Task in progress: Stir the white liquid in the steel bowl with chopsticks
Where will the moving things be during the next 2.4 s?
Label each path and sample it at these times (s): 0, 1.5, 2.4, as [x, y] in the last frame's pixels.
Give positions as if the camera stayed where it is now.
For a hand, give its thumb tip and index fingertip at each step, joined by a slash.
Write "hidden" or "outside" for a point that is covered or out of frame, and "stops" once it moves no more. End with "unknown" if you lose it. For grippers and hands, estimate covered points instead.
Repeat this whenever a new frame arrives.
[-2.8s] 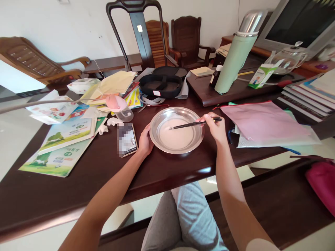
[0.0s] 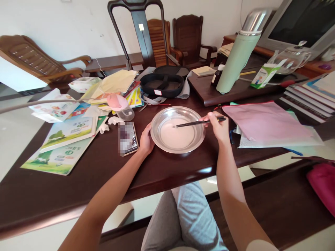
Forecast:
right hand: [208, 112]/[204, 122] [202, 116]/[201, 124] [208, 112]/[205, 123]

